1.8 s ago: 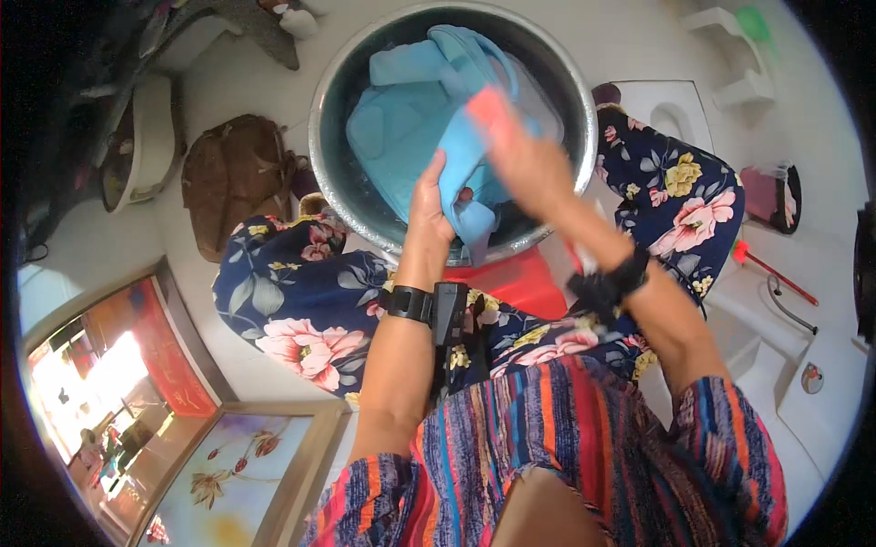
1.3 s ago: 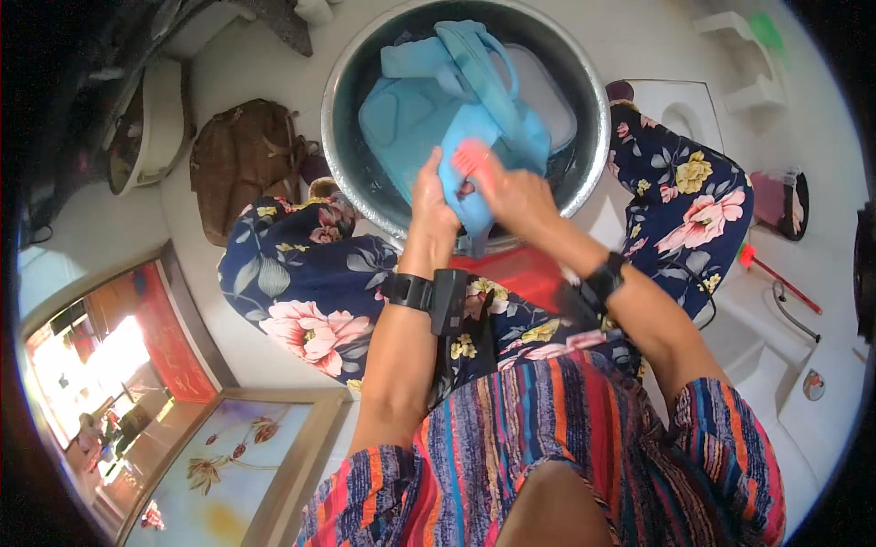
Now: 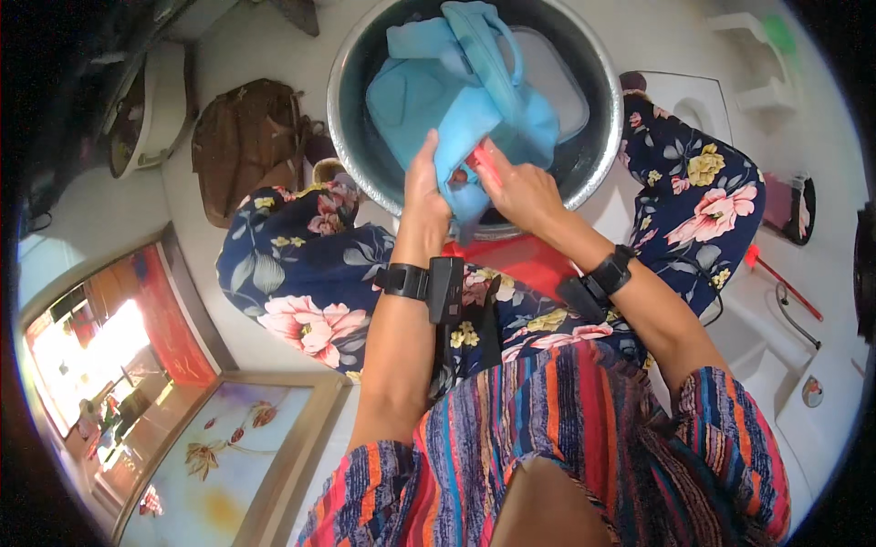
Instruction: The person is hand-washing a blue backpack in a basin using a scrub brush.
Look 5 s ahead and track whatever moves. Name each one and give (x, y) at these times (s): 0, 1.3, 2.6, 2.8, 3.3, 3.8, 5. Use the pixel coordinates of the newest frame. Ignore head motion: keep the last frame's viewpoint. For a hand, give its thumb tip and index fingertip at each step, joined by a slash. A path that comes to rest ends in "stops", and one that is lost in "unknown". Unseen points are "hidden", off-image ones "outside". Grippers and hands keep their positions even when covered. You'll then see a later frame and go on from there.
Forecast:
light blue backpack: (458, 107) (478, 113) (476, 113) (473, 110) (470, 105) (485, 101) (481, 101)
pink scrub brush: (517, 200) (535, 161) (546, 164) (549, 160) (564, 159) (536, 148) (542, 172)
left hand: (436, 132)/(451, 142) (469, 166)/(478, 141) (463, 167)/(467, 148) (461, 172)/(455, 137) (484, 163)/(501, 146) (496, 122)/(498, 113) (507, 145)/(503, 146)
right hand: (483, 173)/(485, 138) (503, 133)/(514, 101) (517, 143)/(525, 110) (522, 148)/(534, 107) (542, 148)/(549, 111) (518, 134)/(532, 90) (523, 142)/(536, 113)

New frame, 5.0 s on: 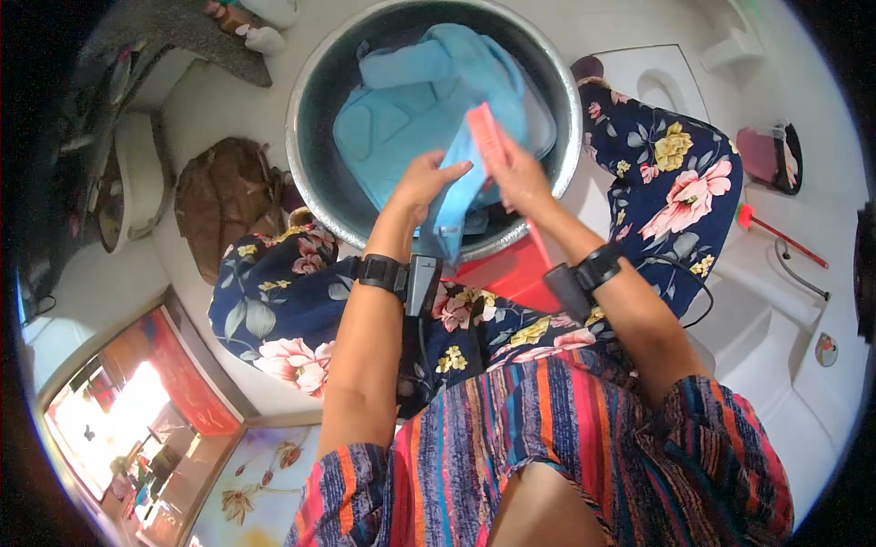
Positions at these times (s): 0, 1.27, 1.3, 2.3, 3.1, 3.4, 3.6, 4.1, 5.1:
light blue backpack: (435, 120) (409, 145) (409, 146) (419, 139) (416, 141) (413, 133) (412, 134) (411, 148) (435, 152)
pink scrub brush: (508, 181) (521, 146) (523, 156) (496, 166) (530, 203) (461, 168) (504, 201) (470, 128) (512, 176)
left hand: (468, 160)/(467, 159) (475, 156)/(464, 149) (474, 160)/(464, 153) (444, 137)/(462, 122) (404, 136)/(421, 123) (403, 144)/(419, 130) (404, 145)/(424, 133) (416, 159)/(418, 148) (474, 226)/(471, 222)
right hand: (483, 154)/(493, 121) (506, 89)/(520, 81) (511, 97)/(526, 90) (463, 163)/(448, 122) (496, 198)/(476, 163) (430, 175)/(415, 138) (471, 202)/(455, 165) (428, 155)/(430, 102) (484, 175)/(488, 162)

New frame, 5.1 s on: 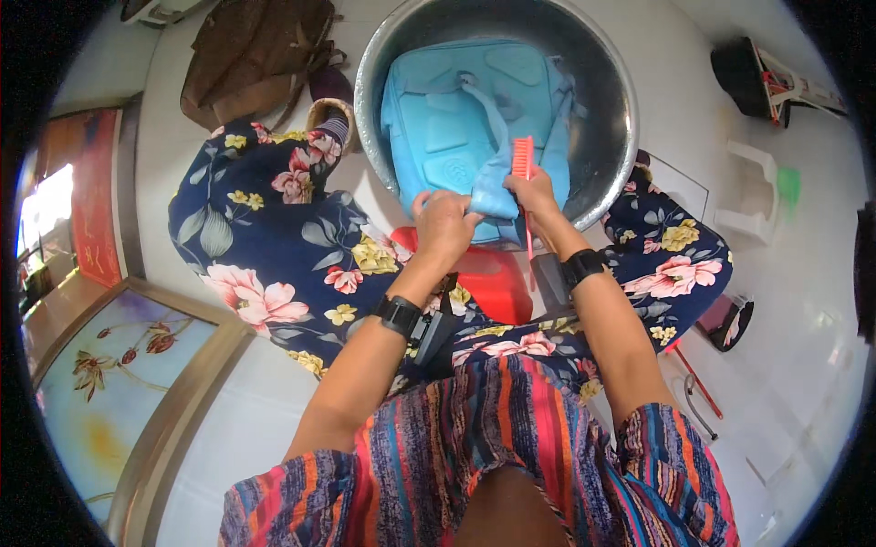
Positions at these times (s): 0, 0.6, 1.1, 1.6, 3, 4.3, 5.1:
pink scrub brush: (526, 194) (560, 181) (550, 184) (527, 161) (534, 184) (499, 187) (523, 164)
left hand: (478, 215)/(476, 210) (481, 215)/(471, 214) (482, 216)/(471, 220) (475, 220)/(466, 222) (453, 167)/(457, 173) (419, 174)/(439, 194) (467, 198)/(462, 185)
right hand: (504, 179)/(510, 171) (506, 169)/(511, 153) (496, 174)/(496, 153) (473, 154)/(483, 138) (496, 165)/(503, 127) (438, 175)/(451, 155) (472, 162)/(452, 140)

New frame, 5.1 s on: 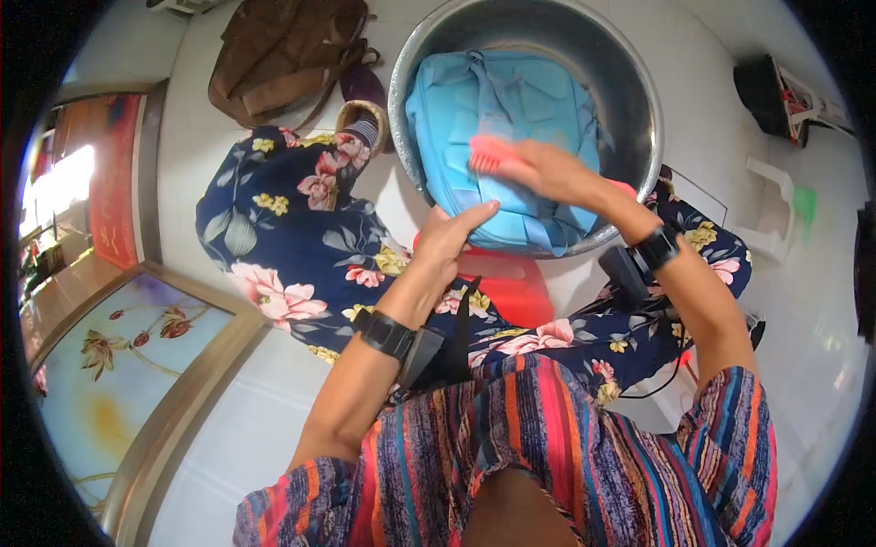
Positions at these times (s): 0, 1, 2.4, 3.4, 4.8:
light blue backpack: (502, 145) (485, 146) (487, 146) (484, 138) (491, 136)
pink scrub brush: (550, 172) (523, 187) (553, 191) (536, 155) (545, 185)
left hand: (493, 204)/(488, 191) (478, 217)/(470, 203) (487, 220)/(481, 202) (487, 206)/(485, 191) (489, 212)/(485, 199)
right hand: (499, 167)/(479, 145) (483, 205)/(461, 185) (499, 194)/(482, 179) (490, 156)/(473, 140) (496, 195)/(480, 178)

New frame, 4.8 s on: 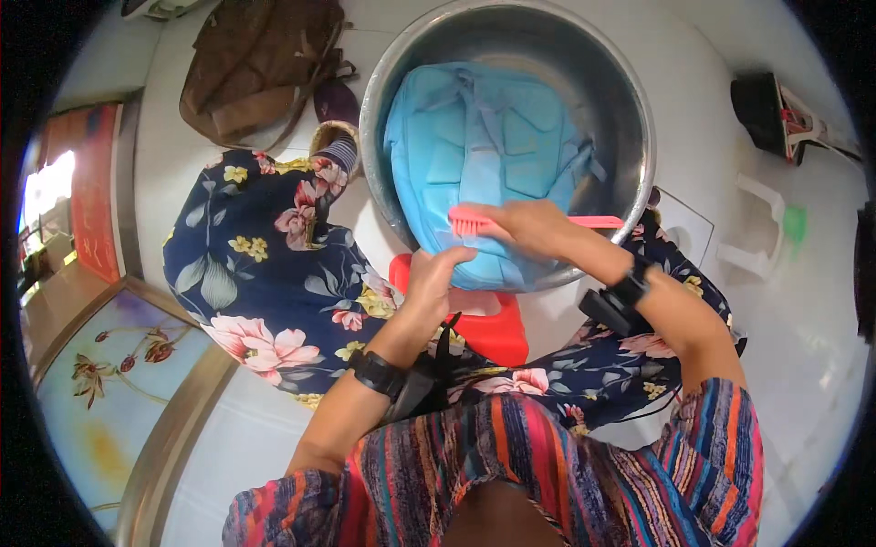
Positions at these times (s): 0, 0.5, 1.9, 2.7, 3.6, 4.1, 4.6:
pink scrub brush: (534, 222) (549, 194) (545, 214) (549, 199) (553, 244) (529, 241) (562, 178)
right hand: (482, 230)/(467, 206) (512, 167)/(514, 177) (505, 200)/(513, 160) (491, 193)/(489, 168) (489, 228)/(491, 205) (477, 222)/(478, 197) (546, 154)/(571, 129)

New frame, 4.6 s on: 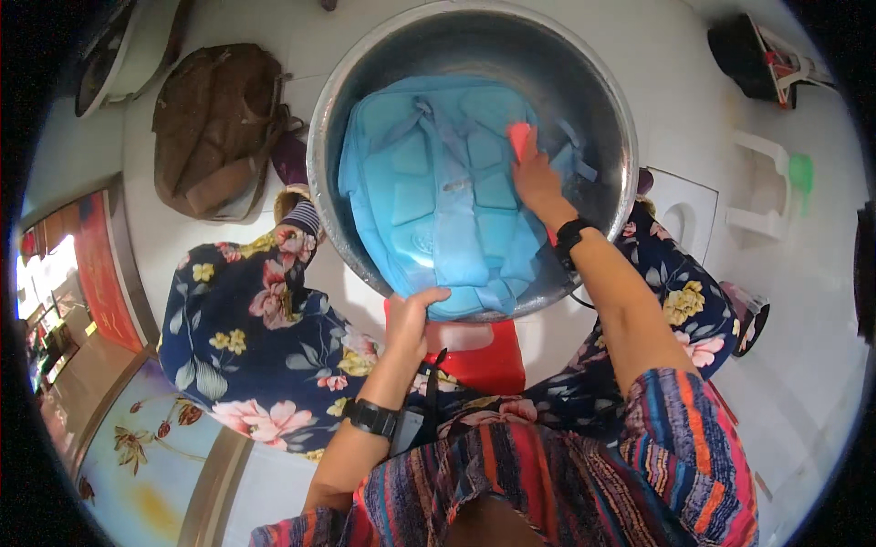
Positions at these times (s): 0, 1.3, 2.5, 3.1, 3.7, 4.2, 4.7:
light blue backpack: (445, 189) (447, 198) (437, 203) (455, 191) (436, 207) stops
pink scrub brush: (537, 183) (524, 161) (509, 242) (495, 257) (504, 286) stops
left hand: (446, 293)/(438, 271) (443, 294)/(443, 277) (442, 294)/(443, 281) (405, 272)/(380, 249) (440, 260)/(450, 246) (451, 265)/(453, 246) (448, 257)/(455, 249)
right hand: (515, 161)/(536, 128) (484, 178)/(456, 154) (472, 268)/(442, 249) (464, 233)/(476, 233) (485, 261)/(494, 256) stops

